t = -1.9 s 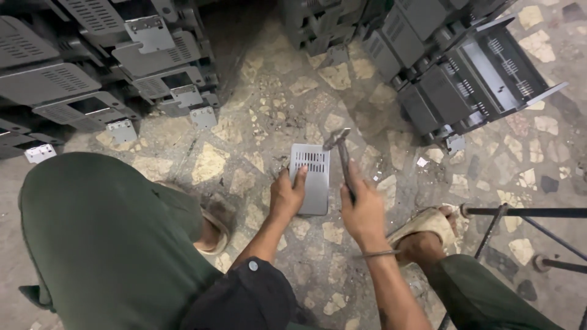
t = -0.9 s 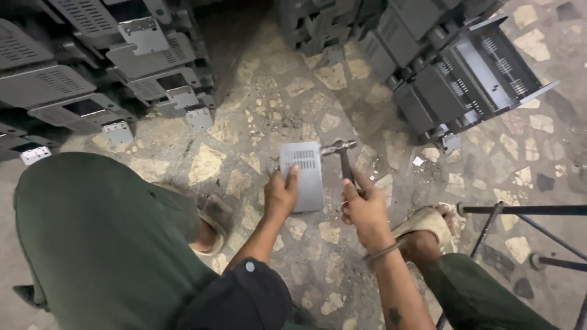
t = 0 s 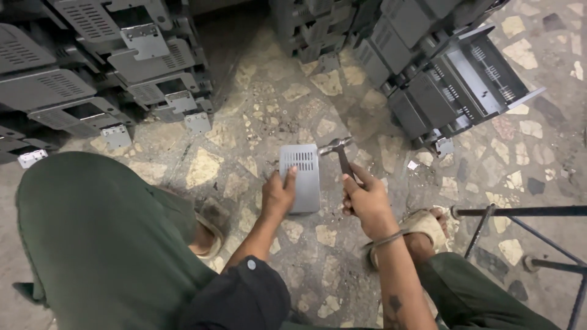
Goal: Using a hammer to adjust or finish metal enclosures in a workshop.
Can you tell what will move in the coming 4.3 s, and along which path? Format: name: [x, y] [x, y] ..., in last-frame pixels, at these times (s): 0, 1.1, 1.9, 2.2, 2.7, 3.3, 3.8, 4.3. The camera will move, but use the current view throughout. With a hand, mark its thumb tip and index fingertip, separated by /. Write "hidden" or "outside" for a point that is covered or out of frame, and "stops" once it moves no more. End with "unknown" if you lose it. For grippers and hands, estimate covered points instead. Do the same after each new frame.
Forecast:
ball-peen hammer: [345, 165] [347, 190] [336, 177] [351, 182] [316, 175] [324, 130] [346, 106] [335, 126]
grey vented metal enclosure: [300, 178] [304, 229] [291, 171] stops
left hand: [298, 169]/[291, 172] [307, 175]/[307, 181] [271, 151]/[283, 164] [275, 164]/[272, 164] [276, 158]/[274, 164] stops
right hand: [344, 177]/[345, 166] [352, 201]/[350, 194] [336, 192]/[338, 179] [346, 191]/[347, 183] [318, 188]/[318, 179] [332, 136]/[333, 127] [342, 124]/[347, 117] [333, 139]/[339, 125]

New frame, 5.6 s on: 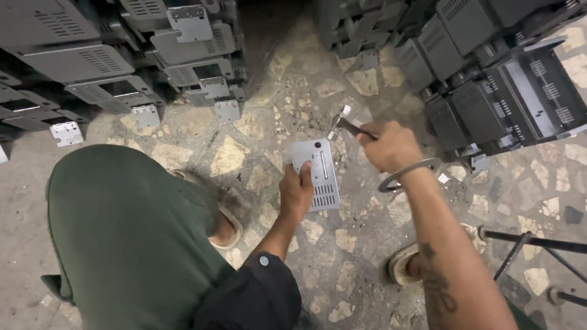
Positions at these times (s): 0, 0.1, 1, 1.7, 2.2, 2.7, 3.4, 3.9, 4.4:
ball-peen hammer: [353, 129] [362, 119] [382, 192] [385, 215] [378, 208] [366, 211] [397, 225] [394, 197] [367, 206]
grey vented metal enclosure: [316, 175] [314, 174] [310, 173] [306, 171] stops
left hand: [307, 163]/[299, 166] [307, 162]/[300, 165] [302, 165]/[296, 172] [294, 168]/[290, 176] stops
right hand: [363, 127]/[366, 118] [365, 131]/[368, 123] [375, 215]/[379, 201] [382, 242]/[399, 226] [389, 230]/[399, 213] [364, 236]/[371, 218] [371, 245]/[386, 231] [381, 223]/[395, 207] [374, 231]/[385, 214]

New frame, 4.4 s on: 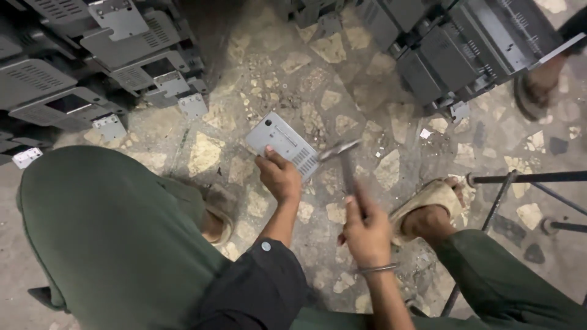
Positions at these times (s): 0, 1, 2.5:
ball-peen hammer: [349, 174] [337, 195] [344, 179]
right hand: [358, 197]/[368, 179] [333, 217]/[342, 200] [337, 218]/[355, 190]

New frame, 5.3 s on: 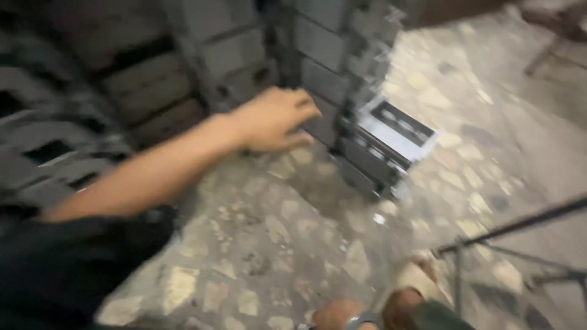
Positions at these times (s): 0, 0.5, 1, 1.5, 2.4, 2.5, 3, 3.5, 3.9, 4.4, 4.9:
ball-peen hammer: hidden hidden outside outside [267, 284] [266, 287] [286, 264] [300, 256] [274, 281] [294, 268] [296, 267]
grey vented metal enclosure: [394, 133] [372, 131] [334, 199] [241, 277] [241, 296] [244, 295] [253, 296] [258, 297] stops
left hand: [307, 142]/[315, 116] [408, 161]/[396, 152] [308, 157]/[308, 173] [233, 296]/[241, 293] [242, 308]/[243, 282] [239, 289]/[243, 278] [238, 279]/[235, 283] [246, 280]/[242, 281] [247, 279]/[242, 284] stops

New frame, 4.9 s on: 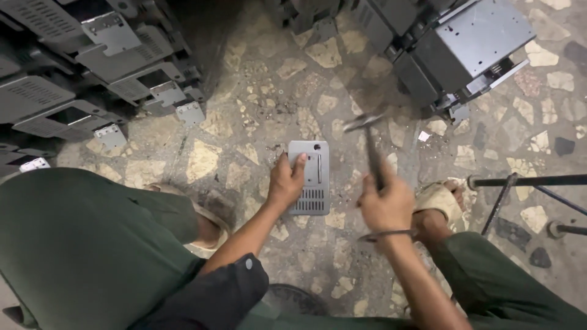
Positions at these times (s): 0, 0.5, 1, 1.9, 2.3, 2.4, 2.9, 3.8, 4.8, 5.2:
ball-peen hammer: [372, 151] [381, 146] [384, 129] [349, 159] [343, 161] [355, 149] [369, 149] [365, 143] [359, 174] [356, 177]
left hand: [303, 156]/[293, 161] [302, 156]/[293, 163] [301, 155]/[293, 162] [302, 157]/[294, 161] [302, 157]/[294, 163] [302, 157]/[294, 163] [303, 158]/[295, 161] [303, 157]/[295, 161] [285, 161]/[291, 163] [306, 153]/[316, 154]
right hand: [364, 175]/[375, 152] [367, 173]/[382, 151] [372, 170]/[390, 144] [350, 189]/[363, 180] [349, 190]/[362, 181] [352, 186]/[365, 178] [358, 187]/[371, 177] [364, 171]/[358, 177] [354, 193]/[349, 203] [356, 192]/[351, 205]

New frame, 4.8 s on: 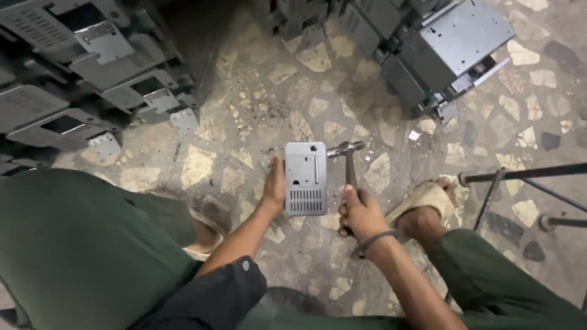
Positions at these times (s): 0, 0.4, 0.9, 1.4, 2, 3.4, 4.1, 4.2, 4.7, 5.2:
ball-peen hammer: [350, 170] [348, 173] [357, 168] [360, 166] [379, 164] [374, 156] [347, 166] [358, 159] [366, 156] [368, 146]
grey vented metal enclosure: [305, 179] [307, 168] [289, 165] [291, 167] [290, 165] [306, 173] [284, 165] stops
left hand: [279, 160]/[286, 162] [299, 151]/[309, 152] [283, 163]/[288, 162] [284, 164]/[290, 163] [283, 163]/[290, 160] [279, 146]/[287, 147] [283, 157]/[283, 154] [283, 159]/[280, 154] [298, 169]/[295, 162] [294, 168]/[290, 161]
right hand: [346, 188]/[342, 199] [348, 188]/[344, 200] [355, 187]/[364, 184] [358, 180]/[364, 166] [363, 184]/[374, 165] [370, 171]/[372, 158] [348, 183]/[346, 179] [354, 180]/[351, 181] [360, 172]/[373, 149] [361, 167]/[370, 144]

